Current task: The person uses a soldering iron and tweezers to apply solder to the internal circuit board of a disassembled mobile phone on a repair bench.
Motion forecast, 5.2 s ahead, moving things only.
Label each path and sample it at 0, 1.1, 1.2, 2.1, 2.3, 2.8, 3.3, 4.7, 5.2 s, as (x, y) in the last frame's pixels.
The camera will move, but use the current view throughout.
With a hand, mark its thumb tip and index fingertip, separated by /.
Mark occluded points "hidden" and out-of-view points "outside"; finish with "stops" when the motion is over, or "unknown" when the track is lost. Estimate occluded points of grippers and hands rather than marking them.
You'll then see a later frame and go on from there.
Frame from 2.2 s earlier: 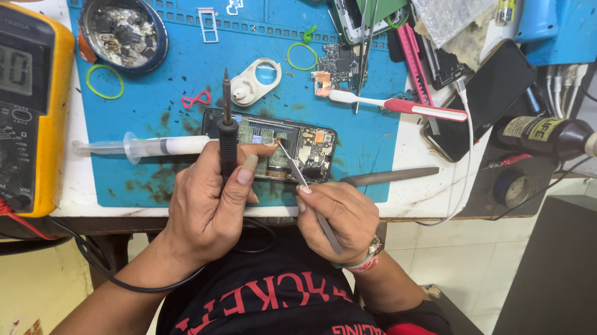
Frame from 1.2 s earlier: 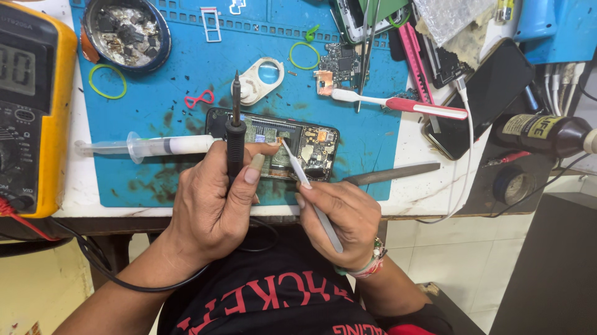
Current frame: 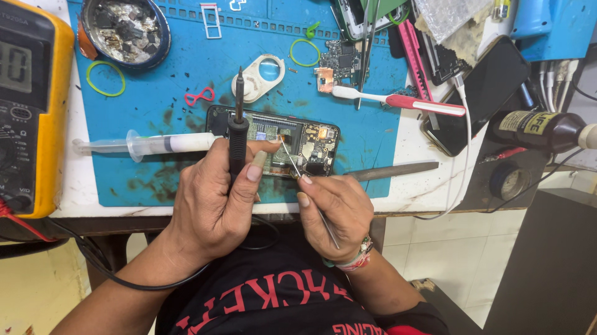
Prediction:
black and gray soldering iron: (238, 150) (237, 149) (237, 149) (236, 149) (236, 148) (236, 149) (236, 150) (264, 193) (380, 199)
slim flat silver metal tool: (310, 194) (314, 191) (311, 190) (294, 184) (296, 182) (302, 183) (296, 180) (404, 108) (404, 108)
left hand: (257, 159)/(268, 145) (255, 160)/(266, 144) (255, 160)/(266, 144) (255, 159)/(266, 144) (253, 159)/(265, 143) (255, 159)/(264, 144) (255, 160)/(264, 142) (271, 213)/(301, 204) (335, 246)/(344, 200)
right hand: (303, 190)/(305, 177) (310, 194)/(314, 181) (308, 194)/(311, 182) (291, 200)/(284, 190) (293, 219)/(278, 195) (300, 207)/(293, 195) (295, 204)/(285, 188) (285, 229)/(320, 239) (378, 223)/(404, 198)

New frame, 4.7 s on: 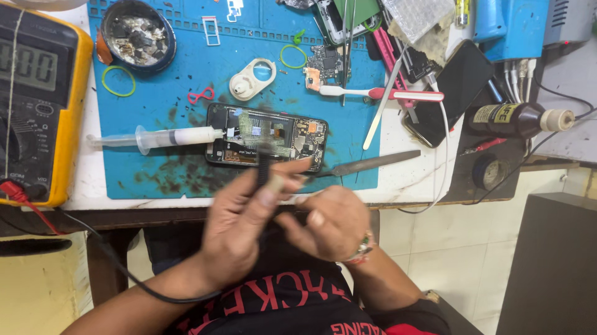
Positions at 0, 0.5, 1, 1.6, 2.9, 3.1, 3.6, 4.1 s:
black and gray soldering iron: (263, 175) (369, 181) (334, 192) (343, 181) (341, 147) (323, 145) (327, 144) (390, 186)
white magnifying loupe: (253, 79) (253, 79) (253, 79) (253, 79) (270, 150) (273, 148) stops
left hand: (269, 192)/(297, 186) (329, 219)/(336, 181) (271, 166)/(268, 140) (211, 159)/(186, 117) (275, 163)/(260, 126) (278, 159)/(266, 126) stops
right hand: (283, 215)/(315, 212) (368, 203)/(390, 178) (317, 183)/(331, 170) (327, 182)/(333, 160) (316, 155)/(335, 124) (307, 160)/(322, 117) (306, 161)/(326, 117) (379, 171)/(377, 166)

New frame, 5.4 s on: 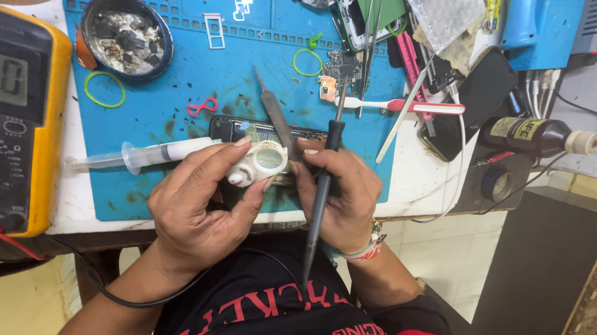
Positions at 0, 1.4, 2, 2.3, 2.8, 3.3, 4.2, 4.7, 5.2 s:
black and gray soldering iron: (327, 168) (330, 173) (367, 175) (362, 176) (338, 199) (333, 196) stops
white magnifying loupe: (258, 164) (250, 177) (224, 160) (271, 163) stops
dark flat metal file: (283, 128) (265, 151) (260, 144) stops
left hand: (265, 178)/(242, 140) (257, 188)/(230, 154) (231, 171)/(201, 140) (276, 176)/(260, 141) (277, 171)/(262, 139) stops
right hand: (296, 162)/(313, 151) (300, 169)/(314, 160) (346, 192)/(360, 150) (347, 174)/(363, 153) (323, 189)/(337, 179) (316, 186)/(329, 176) (313, 183)/(326, 173) stops

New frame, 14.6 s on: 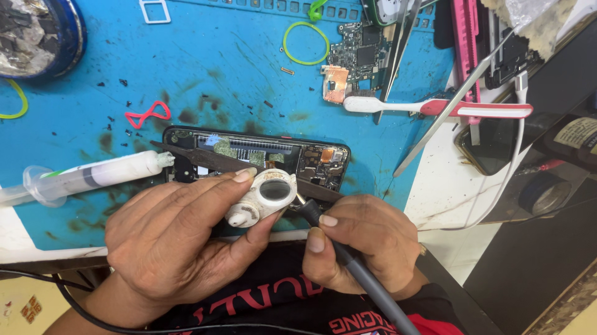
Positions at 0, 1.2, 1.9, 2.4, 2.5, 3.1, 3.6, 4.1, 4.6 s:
black and gray soldering iron: (338, 246) (338, 247) (338, 246) (338, 245) (339, 247) (338, 246) (350, 250) (414, 267) (395, 279)
white magnifying loupe: (262, 198) (263, 198) (264, 198) (263, 197) (263, 198) (264, 198) (266, 199) (268, 203) (268, 210)
left hand: (273, 207)/(243, 171) (273, 205)/(245, 171) (273, 204)/(244, 170) (273, 204)/(245, 171) (273, 205)/(245, 172) (273, 204)/(245, 171) (277, 203)/(246, 172) (278, 213)/(250, 182) (280, 217)/(252, 188)
right hand: (312, 223)/(334, 217) (312, 224)/(334, 216) (312, 223)/(331, 216) (312, 223)/(334, 215) (312, 224)/(334, 216) (310, 224)/(331, 217) (328, 228)/(347, 219) (413, 246)/(417, 238) (377, 254)/(388, 254)

